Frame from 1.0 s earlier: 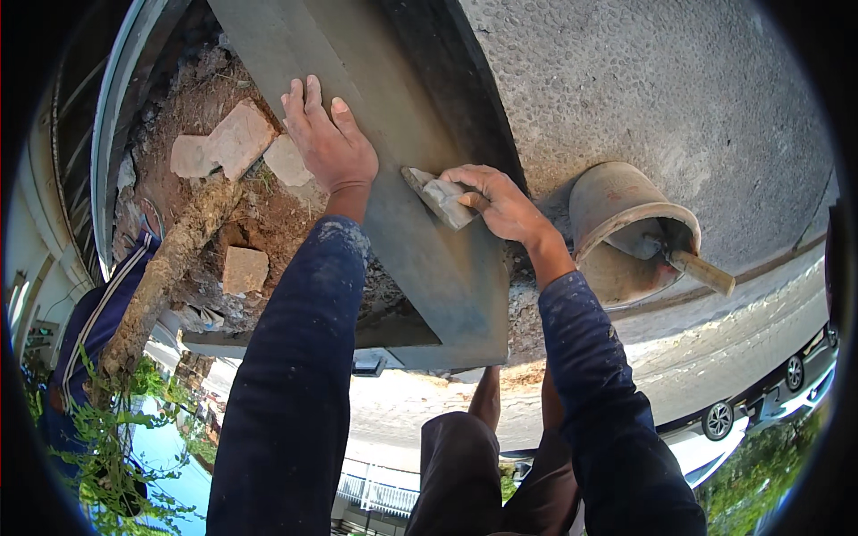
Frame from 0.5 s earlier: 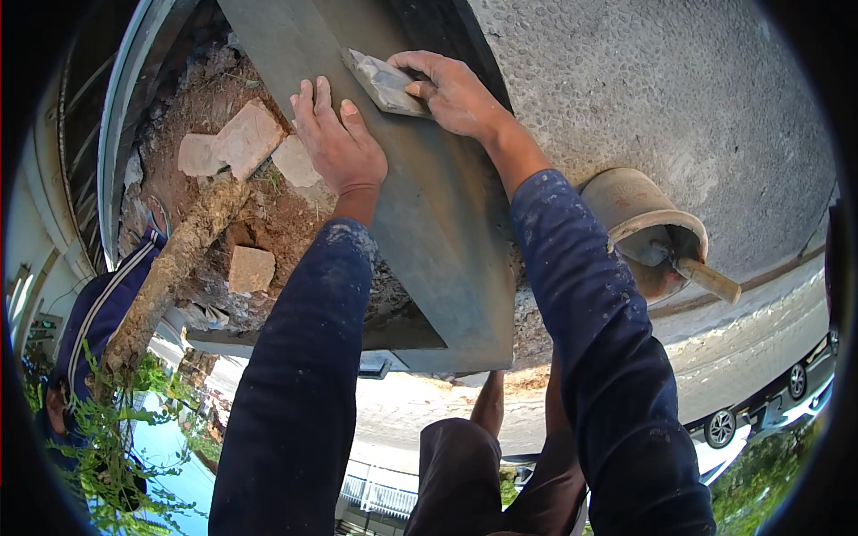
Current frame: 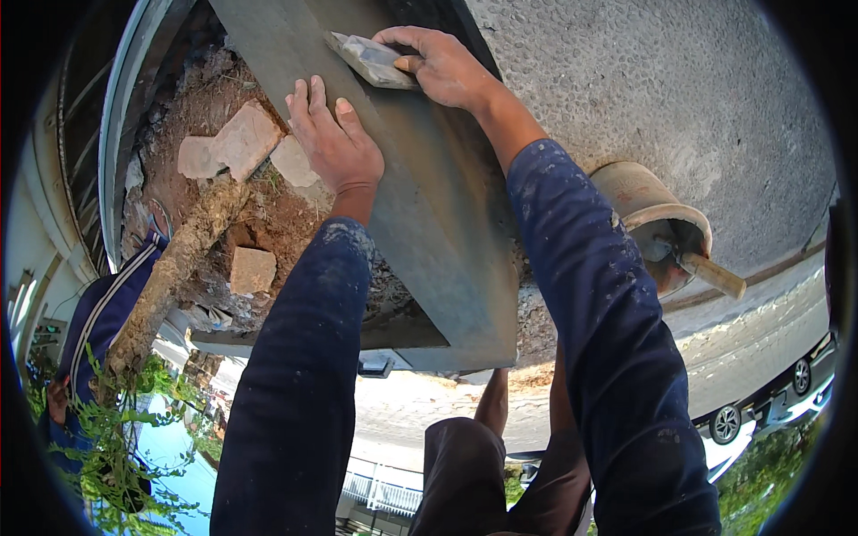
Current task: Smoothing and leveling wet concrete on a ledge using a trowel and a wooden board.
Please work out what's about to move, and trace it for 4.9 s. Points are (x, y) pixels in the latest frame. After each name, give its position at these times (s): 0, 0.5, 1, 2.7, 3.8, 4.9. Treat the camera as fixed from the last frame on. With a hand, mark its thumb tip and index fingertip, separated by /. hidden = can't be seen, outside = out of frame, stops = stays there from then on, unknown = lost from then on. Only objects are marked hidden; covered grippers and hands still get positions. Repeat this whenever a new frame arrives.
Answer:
rectangular steel finishing trowel: (374, 62) (458, 234) (449, 222) (447, 172) (487, 271) (565, 371)
left hand: (346, 98)/(319, 76) (341, 99)/(312, 78) (339, 97)/(311, 77) (347, 94)/(318, 74) (345, 101)/(316, 81) (363, 143)/(328, 126)
right hand: (408, 65)/(385, 48) (487, 241)/(465, 220) (481, 235)/(462, 211) (475, 180)/(452, 154) (501, 285)/(488, 261) (577, 360)/(563, 344)

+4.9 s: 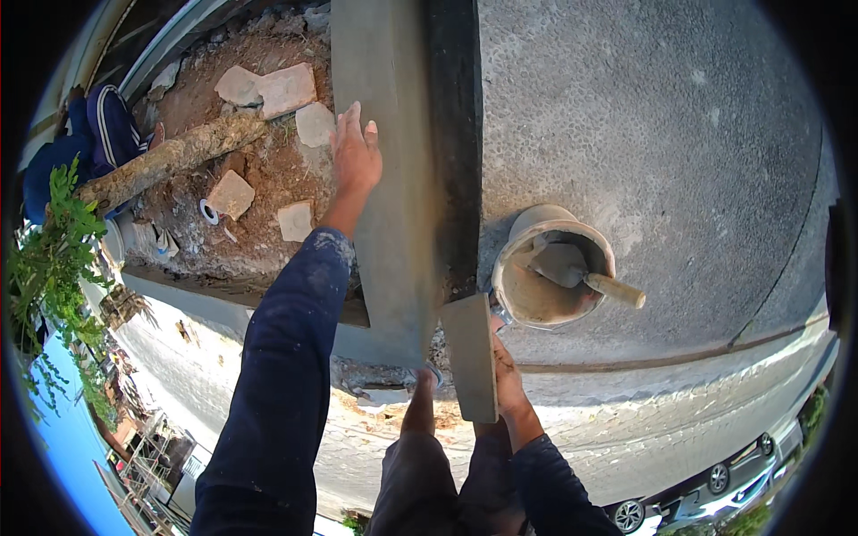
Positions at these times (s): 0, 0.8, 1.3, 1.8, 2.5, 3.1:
rectangular steel finishing trowel: (471, 358) (541, 316) (531, 308) (531, 327) (544, 327) (451, 184)
left hand: (372, 124)/(354, 103) (426, 487)/(420, 467) (438, 489)/(424, 465) (427, 489)/(414, 465) (425, 488)/(413, 464) (449, 485)/(433, 461)
right hand: (483, 349)/(473, 333) (547, 312)/(559, 289) (536, 304)/(574, 286) (533, 328)/(557, 306) (546, 328)/(561, 304) (454, 186)/(452, 136)

